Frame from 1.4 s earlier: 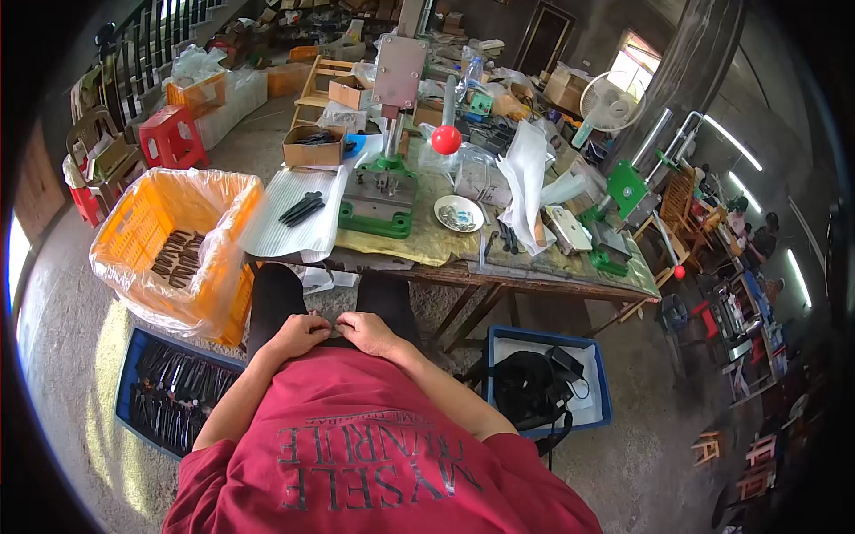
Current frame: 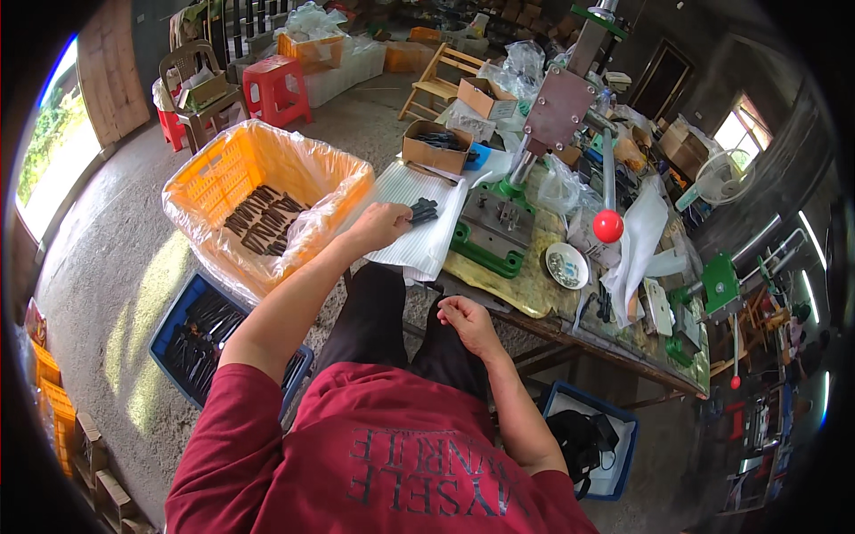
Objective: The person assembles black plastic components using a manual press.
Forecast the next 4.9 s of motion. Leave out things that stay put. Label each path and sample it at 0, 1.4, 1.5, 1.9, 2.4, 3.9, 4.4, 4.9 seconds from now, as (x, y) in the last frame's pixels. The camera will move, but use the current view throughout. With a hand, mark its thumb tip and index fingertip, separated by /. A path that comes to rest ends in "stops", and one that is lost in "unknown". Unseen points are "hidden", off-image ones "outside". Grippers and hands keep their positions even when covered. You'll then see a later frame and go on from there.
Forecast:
bundle of black plastic parts: (419, 211) (428, 212) (430, 212) (414, 200) (397, 181) (401, 202) (388, 194) (369, 185)
left hand: (409, 227)/(407, 216) (420, 227)/(417, 213) (420, 227)/(418, 214) (411, 215)/(407, 205) (410, 187)/(405, 180) (412, 210)/(405, 197) (401, 196)/(396, 193) (378, 177)/(373, 178)
right hand: (445, 304)/(440, 306) (427, 262)/(428, 252) stops

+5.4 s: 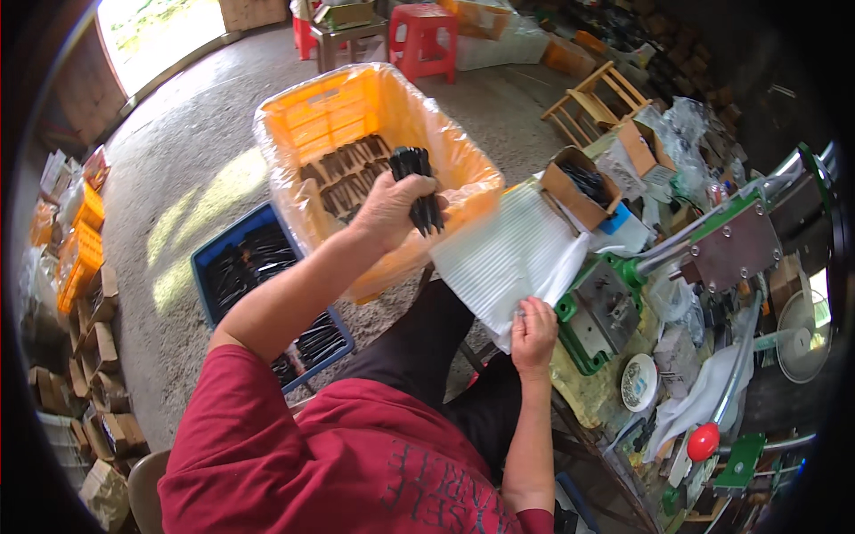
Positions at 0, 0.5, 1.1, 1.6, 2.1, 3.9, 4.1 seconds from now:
bundle of black plastic parts: (418, 188) (245, 208) (218, 243) (215, 254) (245, 266) (273, 254) (271, 246)
left hand: (434, 180)/(433, 179) (255, 199)/(257, 194) (226, 231)/(222, 229) (223, 247)/(219, 245) (248, 252)/(243, 251) (274, 242)/(271, 245) (269, 236)/(267, 238)
right hand: (520, 315)/(527, 302) (532, 312)/(535, 300) (549, 304)/(549, 295) (556, 302)/(556, 293) (497, 318)/(494, 314) (464, 319)/(461, 316) (463, 313)/(461, 314)

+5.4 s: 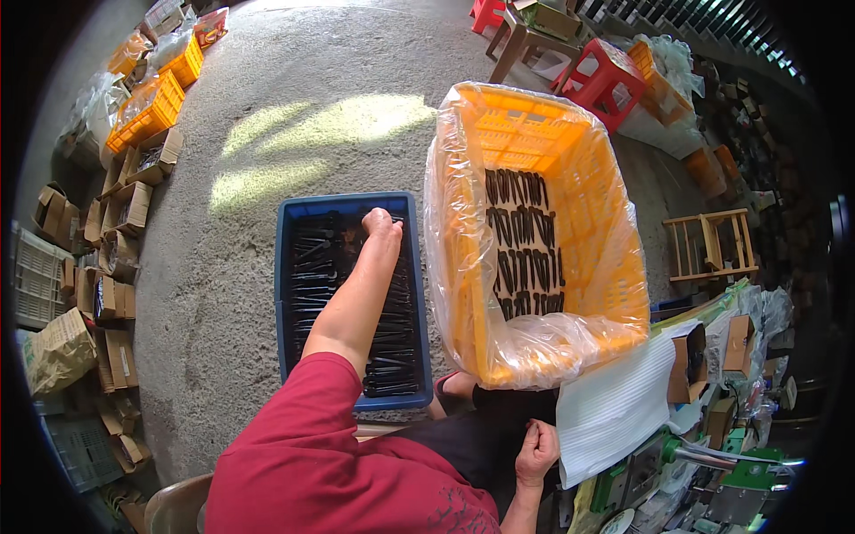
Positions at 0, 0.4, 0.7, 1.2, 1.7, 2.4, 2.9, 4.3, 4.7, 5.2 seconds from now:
left hand: (384, 210)/(380, 205) (383, 224)/(382, 213) (344, 214)/(349, 199) (352, 226)/(357, 211) (343, 224)/(348, 215) (349, 218)/(352, 214) (370, 217)/(373, 211) (346, 227)/(347, 226) (350, 222)/(352, 222) (347, 215)/(350, 208)

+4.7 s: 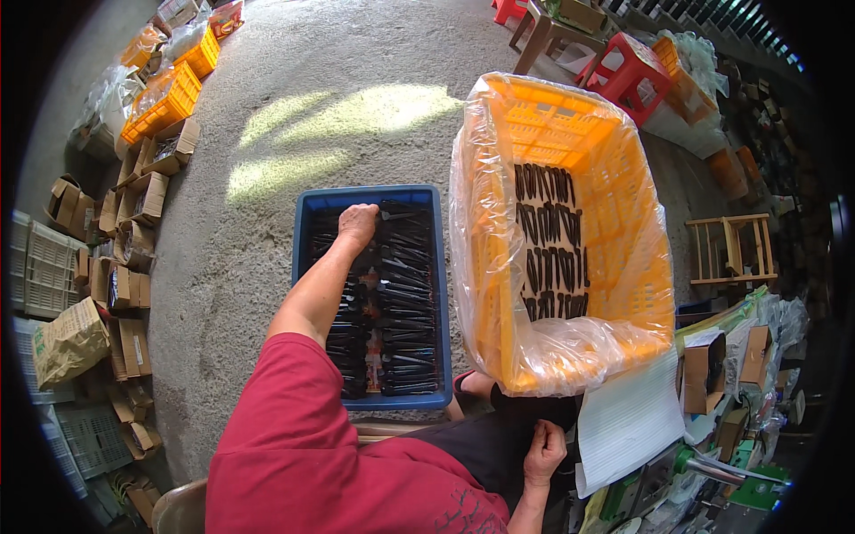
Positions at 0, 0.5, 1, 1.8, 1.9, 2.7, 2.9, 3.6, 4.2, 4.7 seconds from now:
left hand: (372, 215)/(375, 214) (369, 208)/(372, 200) (359, 221)/(366, 220) (347, 211)/(356, 206) (354, 218)/(362, 216) (346, 211)/(354, 207) (336, 217)/(346, 210) (329, 220)/(337, 215) (432, 173)/(442, 158) (597, 279)/(597, 278)

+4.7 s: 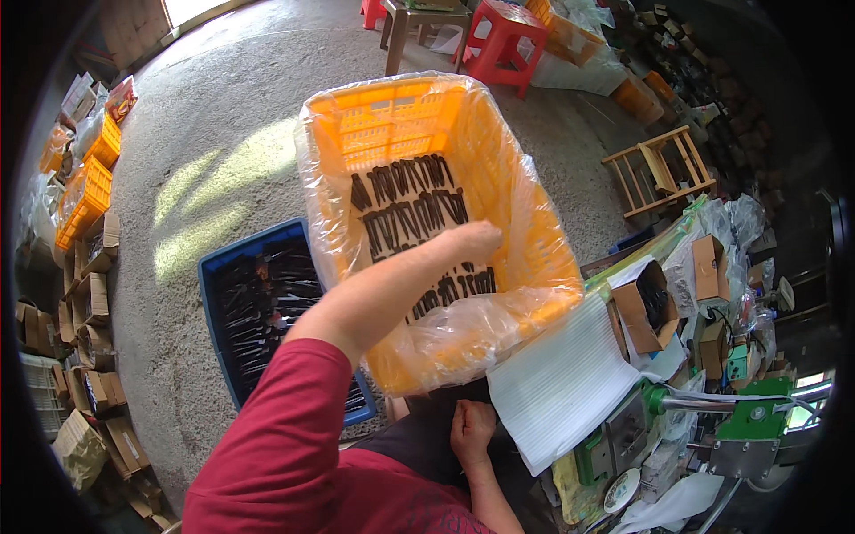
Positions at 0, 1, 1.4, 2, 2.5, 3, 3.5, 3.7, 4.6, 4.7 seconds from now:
left hand: (487, 252)/(489, 251) (480, 304)/(493, 299) (476, 303)/(485, 299) (462, 304)/(474, 302) (455, 312)/(469, 308) (448, 312)/(468, 312) (437, 318)/(450, 313) (435, 318)/(445, 312) (445, 308)/(452, 307) (449, 304)/(459, 301)

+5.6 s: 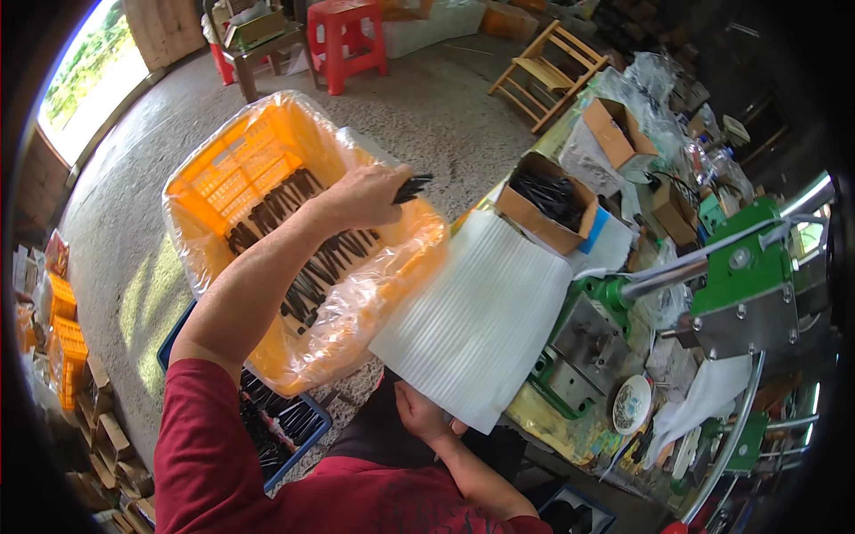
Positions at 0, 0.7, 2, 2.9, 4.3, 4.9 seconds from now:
bundle of black plastic parts: (409, 188) (544, 276) (537, 274) (522, 268) stops
left hand: (396, 209)/(403, 186) (526, 273)/(535, 266) (527, 288)/(541, 261) (448, 233)/(448, 222) (324, 336)/(347, 314) (322, 331)/(332, 312)

